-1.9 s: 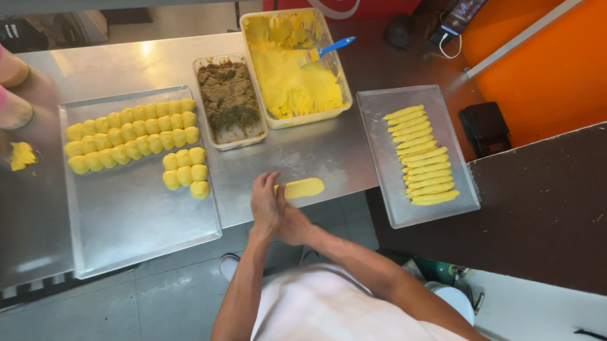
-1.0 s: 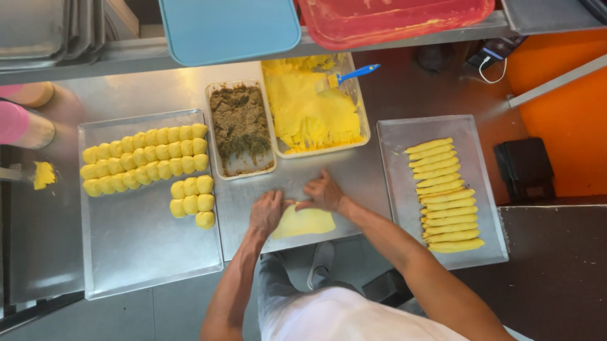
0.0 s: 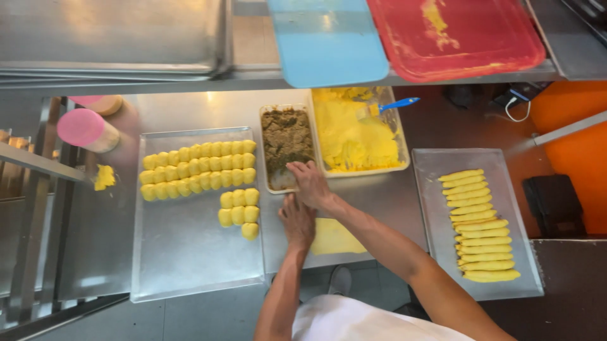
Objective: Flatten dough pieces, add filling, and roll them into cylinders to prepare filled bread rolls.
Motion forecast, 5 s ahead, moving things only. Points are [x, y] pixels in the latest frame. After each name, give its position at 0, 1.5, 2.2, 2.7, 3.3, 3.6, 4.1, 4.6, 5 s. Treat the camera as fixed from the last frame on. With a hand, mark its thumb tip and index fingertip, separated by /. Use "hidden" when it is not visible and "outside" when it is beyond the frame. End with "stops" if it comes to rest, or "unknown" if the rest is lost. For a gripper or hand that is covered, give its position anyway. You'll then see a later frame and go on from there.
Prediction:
yellow dough piece: [336, 237] [336, 237] [325, 227] [332, 231] stops
left hand: [315, 208]/[302, 195] [277, 216]/[277, 207] [276, 317]/[271, 306] [261, 259]/[261, 250] [245, 236]/[246, 230] [255, 255]/[256, 248] [202, 272]/[202, 263] [204, 259]/[205, 251] [275, 292]/[272, 284]
right hand: [297, 181]/[288, 169] [328, 222]/[326, 213] [357, 248]/[339, 233] [338, 251]/[345, 230] [340, 241]/[343, 223] [353, 247]/[351, 229] [288, 190]/[287, 191] [289, 201]/[291, 191] [372, 238]/[373, 223]

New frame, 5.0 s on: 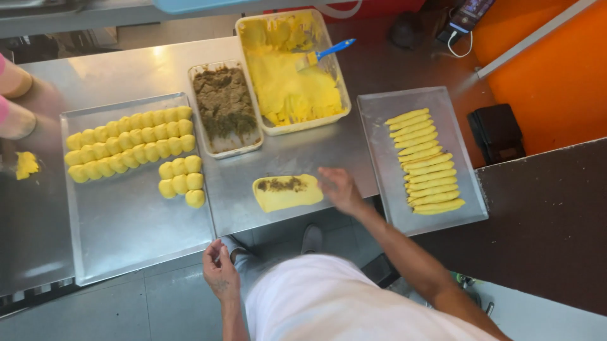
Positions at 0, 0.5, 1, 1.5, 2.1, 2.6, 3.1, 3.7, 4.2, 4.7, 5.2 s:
yellow dough piece: [288, 191] [282, 190] [288, 191] [287, 190] [289, 191] [282, 189] [265, 192] [284, 191] [278, 198] stops
left hand: [220, 247]/[217, 240] [233, 242]/[230, 235] [203, 222]/[207, 214] [162, 228]/[167, 219] [164, 222]/[169, 214] [179, 228]/[184, 221] [216, 225]/[220, 218] [256, 187]/[250, 177] [249, 207]/[244, 198] [222, 223]/[221, 214] [237, 198]/[237, 187]
right hand: [316, 183]/[316, 169] [297, 214]/[302, 185] [275, 209]/[292, 188] [248, 200]/[269, 181] [272, 185]/[265, 173] [242, 207]/[258, 184] [272, 202]/[297, 178] [310, 208]/[306, 185] [283, 191]/[263, 184] [283, 184]/[263, 183] [236, 163]/[234, 137]

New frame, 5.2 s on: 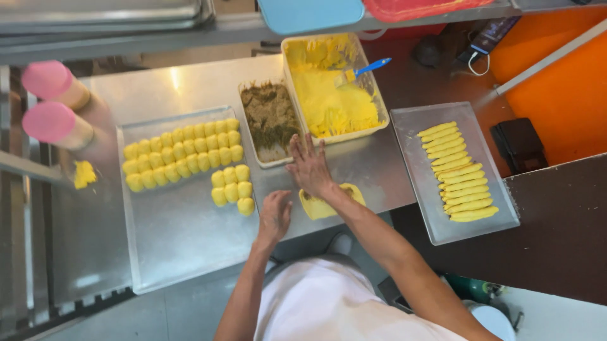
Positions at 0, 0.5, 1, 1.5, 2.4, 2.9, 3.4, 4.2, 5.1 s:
yellow dough piece: [330, 201] [330, 201] [330, 201] [330, 201] [330, 201] [328, 199] [342, 197] [348, 199] [345, 206]
left hand: [290, 204]/[290, 193] [276, 218]/[277, 208] [250, 231]/[252, 221] [248, 238]/[249, 227] [251, 240]/[250, 226] [311, 202]/[301, 186] [324, 203]/[308, 189] [360, 235]/[342, 216] [344, 237]/[329, 215]
right hand: [290, 171]/[290, 145] [275, 162]/[278, 145] [293, 187]/[288, 159] [266, 160]/[258, 160] [258, 180]/[262, 153] [345, 182]/[335, 164] [420, 181]/[416, 171] [401, 198]/[394, 191] [358, 206]/[342, 196]

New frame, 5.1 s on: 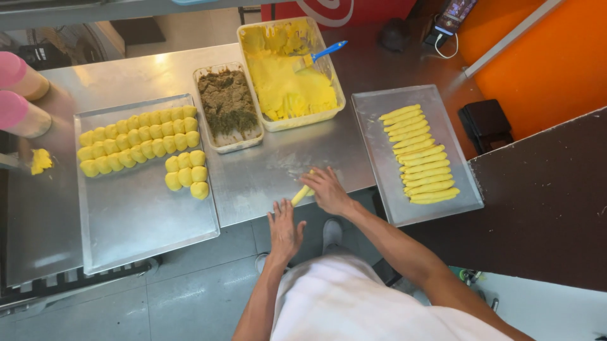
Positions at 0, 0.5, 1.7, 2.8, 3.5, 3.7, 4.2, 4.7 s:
yellow dough piece: [303, 191] [312, 194] [412, 149] hidden hidden hidden hidden hidden
yellow dough piece: [199, 190] [199, 190] [199, 190] [199, 190] [208, 183] [281, 175] [308, 176] [310, 180]
left hand: [303, 222]/[288, 201] [315, 236]/[307, 214] [391, 158]/[388, 154] [176, 204]/[174, 203] [215, 183]/[207, 179] [281, 174]/[277, 166] [302, 171]/[302, 171] [298, 178]/[298, 174]
right hand: [317, 191]/[301, 182] [333, 202]/[313, 192] [427, 144]/[424, 135] [327, 125]/[330, 126] [319, 118]/[319, 113] [325, 105]/[321, 112] [315, 185]/[309, 177] [315, 200]/[309, 182]

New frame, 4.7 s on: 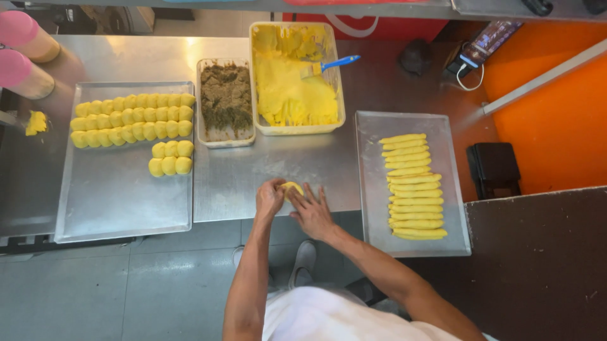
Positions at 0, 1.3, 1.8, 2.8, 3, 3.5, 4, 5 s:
yellow dough piece: [292, 190] [292, 191] [279, 192] [279, 196] [277, 192] [278, 198] [288, 195] [275, 194]
left hand: [282, 186]/[284, 181] [287, 193]/[288, 183] [247, 197]/[248, 186] [243, 199]/[235, 187] [217, 201]/[212, 187] [257, 187]/[253, 176] [274, 195]/[274, 189] [248, 162]/[232, 150]
right hand: [291, 213]/[289, 193] [291, 213]/[293, 195] [249, 218]/[251, 195] [238, 219]/[249, 198] [222, 221]/[229, 198] [236, 235]/[237, 216] [292, 207]/[295, 188] [247, 149]/[247, 139]

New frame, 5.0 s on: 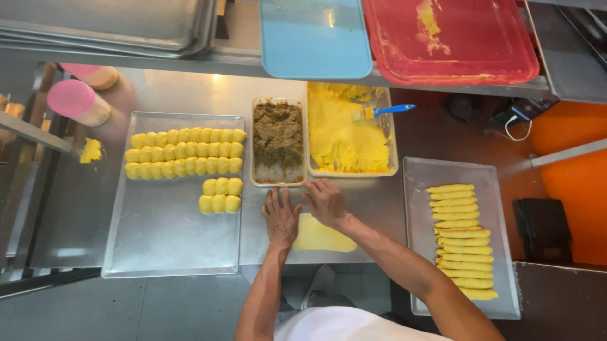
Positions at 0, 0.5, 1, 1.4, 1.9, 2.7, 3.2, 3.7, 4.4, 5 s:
left hand: [301, 204]/[286, 191] [296, 206]/[280, 191] [294, 203]/[280, 185] [277, 195]/[276, 186] [227, 283]/[230, 272] [275, 215]/[275, 204] [285, 205]/[283, 190] [250, 285]/[242, 266] [241, 251]/[244, 235] [230, 246]/[234, 232]
right hand: [302, 192]/[303, 182] [279, 176]/[284, 178] [290, 164]/[281, 162] [313, 227]/[303, 208] [316, 241]/[304, 220] [291, 173]/[286, 172] [292, 181]/[298, 180] [334, 247]/[330, 229] [336, 238]/[339, 227] [323, 246]/[331, 225]

